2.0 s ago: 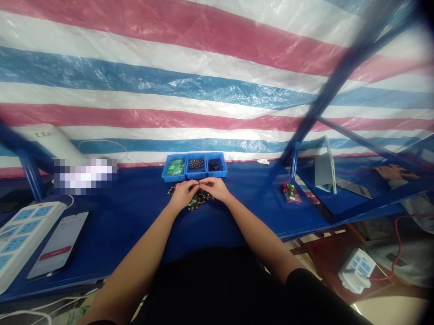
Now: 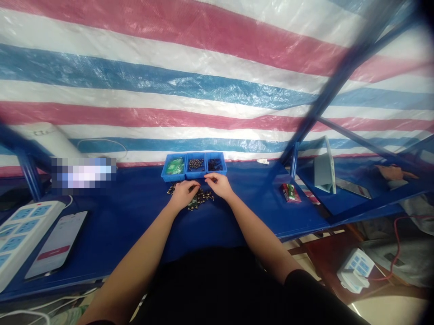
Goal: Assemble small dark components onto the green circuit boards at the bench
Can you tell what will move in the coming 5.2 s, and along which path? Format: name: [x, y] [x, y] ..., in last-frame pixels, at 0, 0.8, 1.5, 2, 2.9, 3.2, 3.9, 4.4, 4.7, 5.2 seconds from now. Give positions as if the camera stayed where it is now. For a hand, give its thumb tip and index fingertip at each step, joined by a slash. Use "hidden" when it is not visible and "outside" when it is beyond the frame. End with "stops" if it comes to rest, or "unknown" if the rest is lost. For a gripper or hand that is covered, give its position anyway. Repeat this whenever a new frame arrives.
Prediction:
right hand: [207, 180]/[205, 177] [210, 196]/[207, 188] [203, 184]/[203, 182] [200, 186]/[200, 184] stops

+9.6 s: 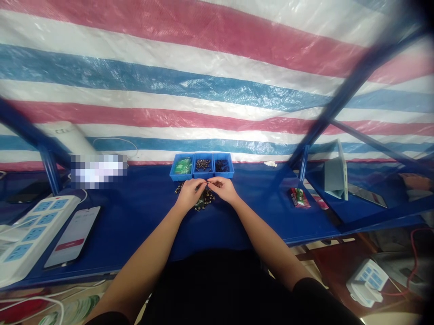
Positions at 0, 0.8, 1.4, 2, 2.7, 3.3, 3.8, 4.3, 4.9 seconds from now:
right hand: [209, 185]/[208, 181] [209, 185]/[208, 181] [208, 186]/[207, 183] [210, 182]/[211, 168] [214, 186]/[212, 184] [210, 185]/[207, 182] stops

